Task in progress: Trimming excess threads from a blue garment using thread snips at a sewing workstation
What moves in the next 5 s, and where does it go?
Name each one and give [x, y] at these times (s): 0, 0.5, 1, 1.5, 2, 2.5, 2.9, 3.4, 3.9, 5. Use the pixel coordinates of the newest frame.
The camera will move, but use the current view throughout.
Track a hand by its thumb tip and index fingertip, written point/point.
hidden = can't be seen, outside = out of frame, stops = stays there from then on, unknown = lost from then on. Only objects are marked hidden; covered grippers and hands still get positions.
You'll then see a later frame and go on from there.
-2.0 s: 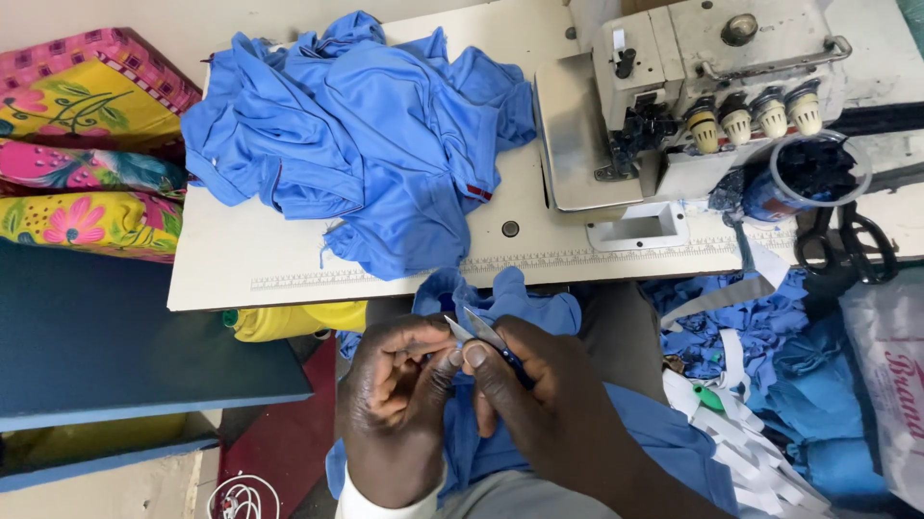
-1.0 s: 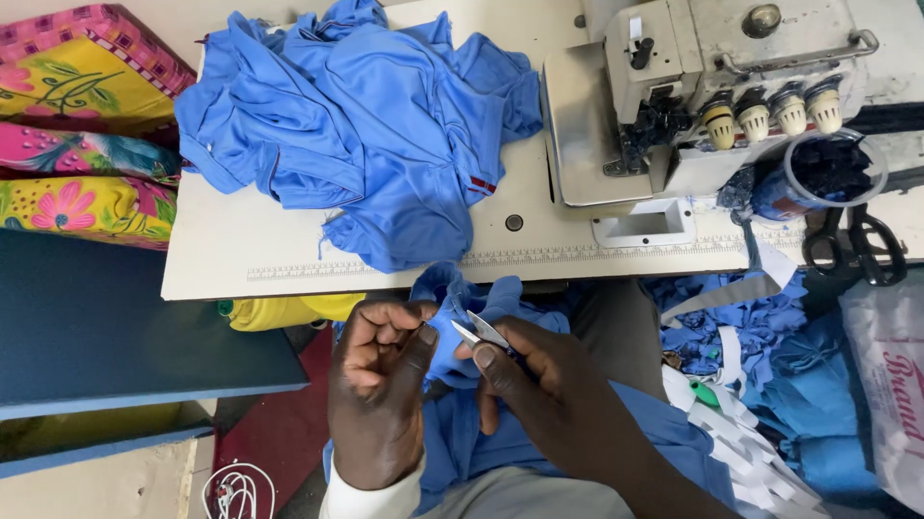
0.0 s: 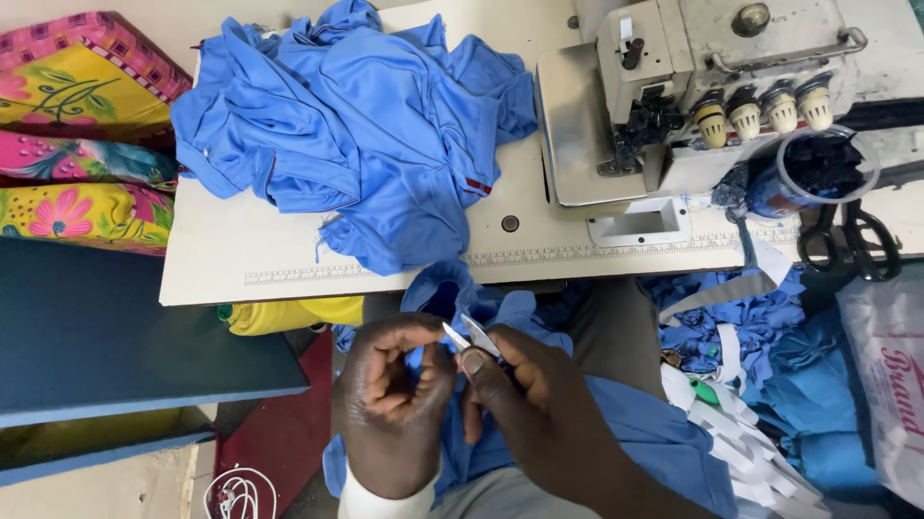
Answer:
metal thread snips: [481, 342] [499, 313] [500, 315] [484, 346] [485, 339] [499, 313] [485, 339] [487, 338] [485, 323] [490, 337]
left hand: [438, 349]/[428, 336] [429, 347]/[414, 337] [451, 339]/[438, 319] [437, 329]/[439, 319] [446, 335]/[447, 327] [443, 336]/[450, 322] [428, 330]/[439, 313] [430, 335]/[437, 311] [455, 347]/[464, 336] [440, 336]/[440, 314]
right hand: [462, 355]/[468, 397] [478, 331]/[485, 380] [472, 335]/[469, 319] [480, 364]/[456, 362] [472, 354]/[445, 347] [493, 328]/[472, 333] [470, 353]/[446, 362] [472, 354]/[448, 369] [478, 339]/[465, 376] [481, 352]/[455, 362]

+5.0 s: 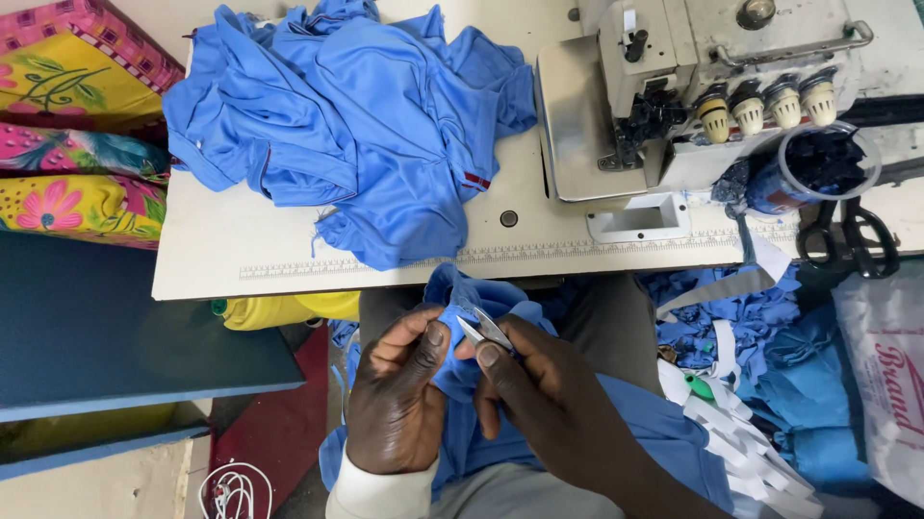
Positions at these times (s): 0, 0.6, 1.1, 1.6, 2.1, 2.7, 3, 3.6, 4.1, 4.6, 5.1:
metal thread snips: [491, 334] [493, 336] [484, 321] [496, 338] [497, 339] [494, 318] [493, 343] [491, 338] [504, 316] [492, 340] [493, 344]
left hand: [439, 333]/[439, 311] [440, 332]/[443, 315] [464, 343]/[476, 324] [441, 326]/[454, 313] [445, 328]/[458, 316] [457, 334]/[467, 321] [432, 328]/[446, 318] [435, 327]/[443, 321] [431, 323]/[444, 319] [418, 329]/[433, 321] [421, 332]/[437, 326]
right hand: [482, 350]/[454, 359] [486, 351]/[457, 364] [475, 337]/[463, 374] [488, 352]/[458, 364] [489, 355]/[462, 367] [489, 338]/[471, 366] [487, 361]/[460, 365] [484, 353]/[462, 368] [507, 335]/[480, 345] [483, 353]/[459, 371] [483, 360]/[458, 375]

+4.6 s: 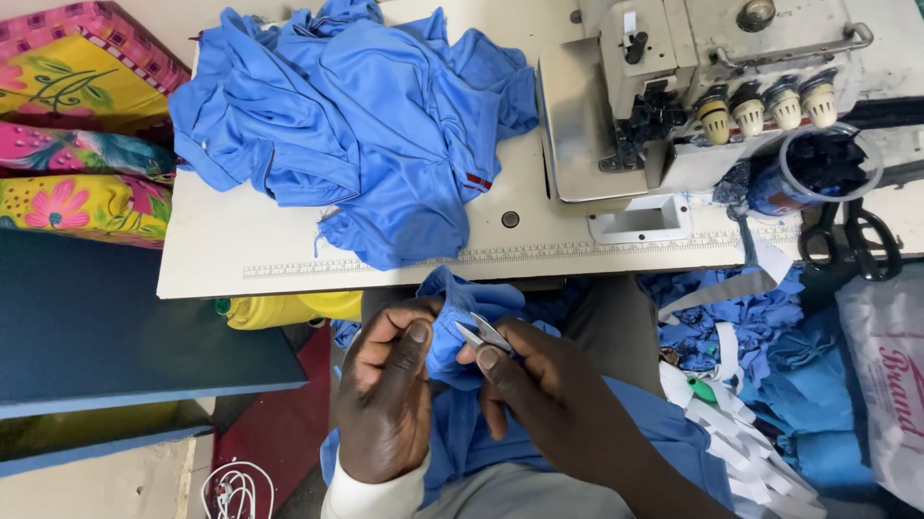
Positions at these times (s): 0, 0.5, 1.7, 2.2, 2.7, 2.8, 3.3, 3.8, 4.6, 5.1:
metal thread snips: [491, 339] [492, 342] [495, 343] [493, 326] [490, 337] [488, 338] [538, 290] [512, 293] [533, 325] [536, 328]
blue garment: [455, 402] [457, 405] [454, 400] [456, 400] [454, 400] [453, 400] [477, 389] [479, 389] [489, 363] [492, 369]
left hand: [417, 327]/[433, 319] [421, 330]/[436, 325] [433, 330]/[415, 312] [439, 333]/[426, 318] [428, 331]/[415, 315] [429, 331]/[413, 318] [436, 345]/[419, 331] [446, 340]/[459, 323] [488, 307]/[501, 310] [491, 313]/[500, 313]
right hand: [482, 351]/[458, 369] [481, 358]/[457, 373] [487, 359]/[457, 370] [485, 341]/[465, 365] [483, 354]/[453, 366] [480, 355]/[453, 367] [511, 300]/[508, 328] [493, 305]/[509, 326] [520, 334]/[497, 342] [517, 335]/[526, 378]

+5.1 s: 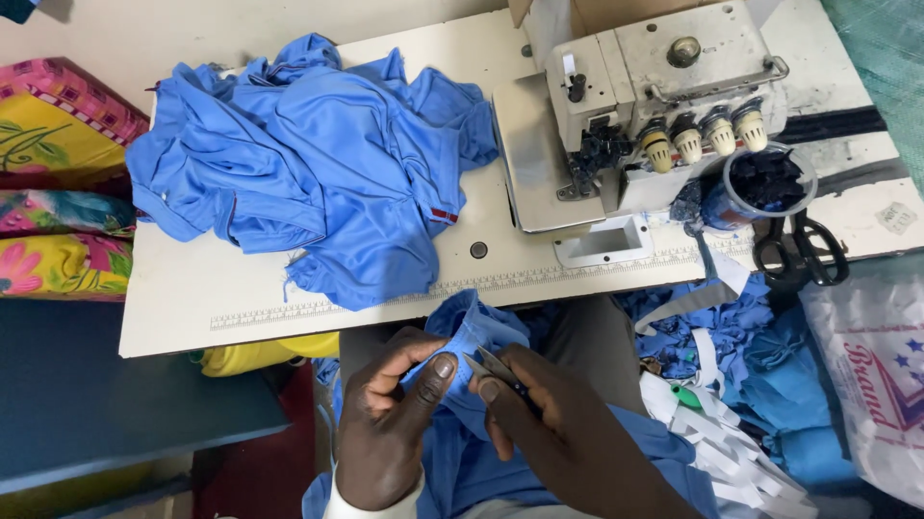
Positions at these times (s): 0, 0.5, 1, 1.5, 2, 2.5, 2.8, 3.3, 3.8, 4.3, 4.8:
metal thread snips: [498, 372] [490, 350] [526, 353] [475, 373] [476, 383] [472, 373] [541, 301] [460, 383] [460, 377] [463, 372] [460, 387]
blue garment: [456, 418] [463, 428] [460, 412] [439, 430] [442, 437] [456, 452] [474, 429] [431, 439] [427, 441] [444, 454] [425, 441]
left hand: [451, 361]/[462, 359] [469, 376]/[485, 365] [418, 362]/[421, 341] [422, 381]/[425, 372] [424, 381]/[427, 378] [438, 399]/[453, 406] [430, 395]/[440, 385] [402, 377]/[407, 372] [401, 382]/[406, 377] [417, 404]/[426, 396] [416, 377]/[404, 382]
right hand: [479, 381]/[492, 423] [484, 365]/[488, 401] [519, 361]/[496, 378] [465, 388]/[442, 404] [465, 399]/[444, 411] [460, 386]/[461, 421] [527, 307]/[523, 363] [445, 398]/[423, 407] [446, 391]/[423, 401] [445, 385]/[452, 428] [451, 403]/[420, 400]

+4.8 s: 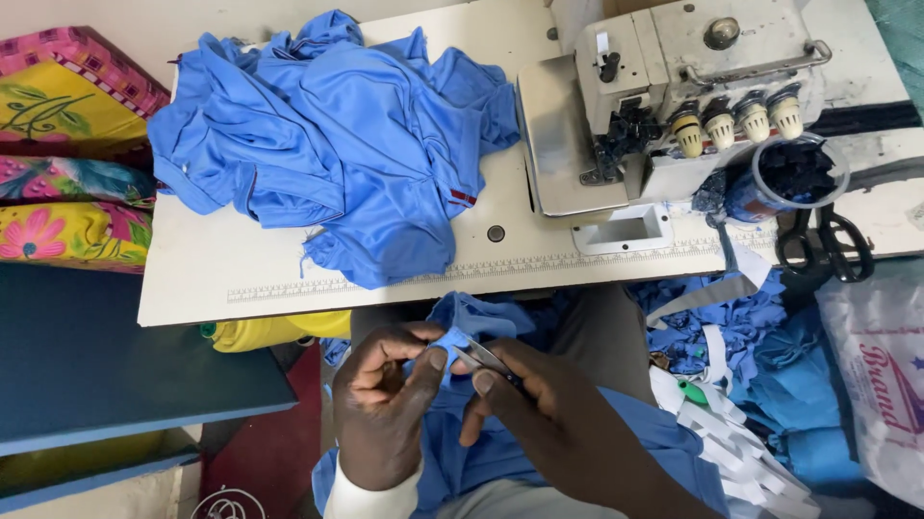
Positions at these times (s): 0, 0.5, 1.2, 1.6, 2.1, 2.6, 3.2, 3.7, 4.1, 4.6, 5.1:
metal thread snips: [487, 362] [484, 358] [474, 325] [493, 307] [477, 363] [478, 357] [481, 365] [478, 358] [498, 320] [468, 359] [476, 354]
blue garment: [449, 414] [448, 433] [464, 407] [467, 405] [438, 412] [443, 414] [444, 418] [446, 417] [465, 425] [438, 412] [439, 413]
left hand: [439, 352]/[428, 356] [447, 361]/[440, 372] [434, 364]/[423, 374] [456, 364]/[459, 353] [426, 347]/[436, 346] [436, 352]/[446, 351] [431, 347]/[443, 349] [437, 355]/[445, 353] [464, 378]/[483, 368] [416, 342]/[424, 329] [424, 345]/[416, 324]
right hand: [478, 375]/[445, 373] [468, 370]/[449, 389] [463, 338]/[470, 357] [472, 324]/[478, 338] [466, 375]/[452, 384] [468, 370]/[466, 393] [471, 377]/[465, 402] [465, 372]/[468, 398] [486, 334]/[485, 370] [453, 371]/[463, 404] [459, 369]/[448, 384]

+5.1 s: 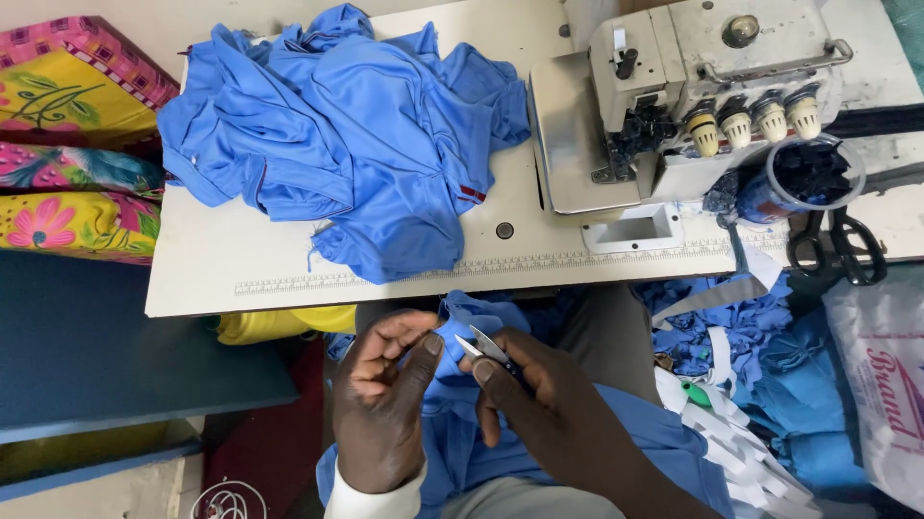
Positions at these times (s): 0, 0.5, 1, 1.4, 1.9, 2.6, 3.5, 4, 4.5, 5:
metal thread snips: [488, 350] [492, 349] [523, 314] [571, 281] [538, 281] [522, 334] [530, 330] [518, 348] [526, 323] [510, 339]
blue garment: [450, 408] [455, 406] [495, 391] [523, 364] [516, 372] [481, 378] [499, 410] [480, 403] [492, 422] [469, 395]
left hand: [436, 340]/[427, 319] [439, 339]/[434, 320] [488, 341]/[490, 316] [495, 333]/[482, 307] [496, 344]/[503, 328] [470, 312]/[493, 327] [509, 348]/[525, 358] [469, 338]/[478, 327] [497, 368]/[523, 361] [450, 324]/[468, 321]
right hand: [472, 364]/[460, 379] [475, 361]/[460, 377] [512, 326]/[507, 350] [550, 281]/[521, 270] [520, 301]/[511, 300] [511, 343]/[501, 373] [511, 342]/[516, 382] [508, 362]/[489, 381] [521, 329]/[522, 383] [501, 347]/[482, 363]

